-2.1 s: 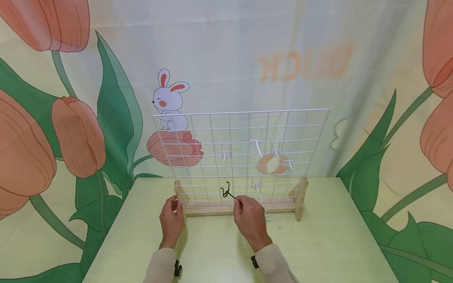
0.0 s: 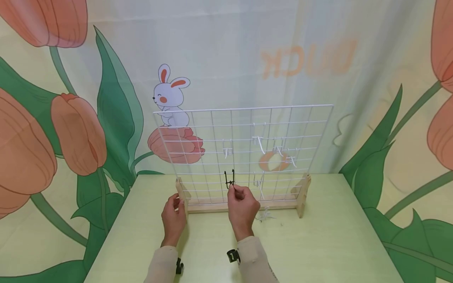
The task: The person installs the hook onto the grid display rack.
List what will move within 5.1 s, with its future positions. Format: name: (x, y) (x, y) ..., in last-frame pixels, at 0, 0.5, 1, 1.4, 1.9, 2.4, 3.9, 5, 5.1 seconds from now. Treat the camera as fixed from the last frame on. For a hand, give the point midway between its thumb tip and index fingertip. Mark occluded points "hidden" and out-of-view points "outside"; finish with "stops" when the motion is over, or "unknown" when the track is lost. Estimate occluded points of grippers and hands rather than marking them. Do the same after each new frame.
right hand: (231, 183) (229, 183) (225, 187) (224, 190) (226, 196) (236, 208) (269, 208) (265, 210) (265, 210)

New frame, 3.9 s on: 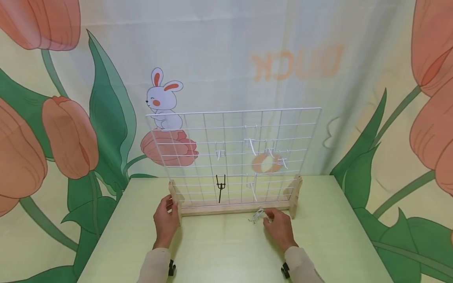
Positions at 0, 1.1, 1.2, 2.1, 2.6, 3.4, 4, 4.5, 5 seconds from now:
white metal hook: (258, 215) (258, 215) (258, 215) (255, 215) (258, 209) (268, 200) (257, 195) (234, 192) (219, 195)
right hand: (262, 210) (258, 212) (258, 212) (256, 210) (259, 206) (267, 197) (259, 192) (235, 191) (222, 191)

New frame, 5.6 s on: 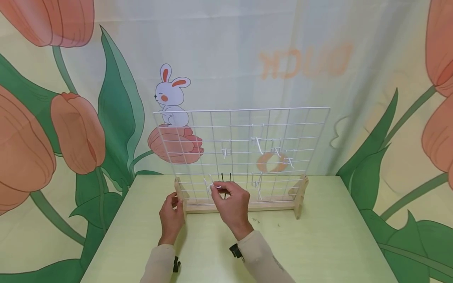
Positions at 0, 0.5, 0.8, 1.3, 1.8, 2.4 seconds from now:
white metal hook: (210, 186) (204, 176) (200, 172) (197, 166) (195, 169) (194, 172)
right hand: (214, 182) (208, 175) (204, 171) (200, 167) (195, 169) (194, 173)

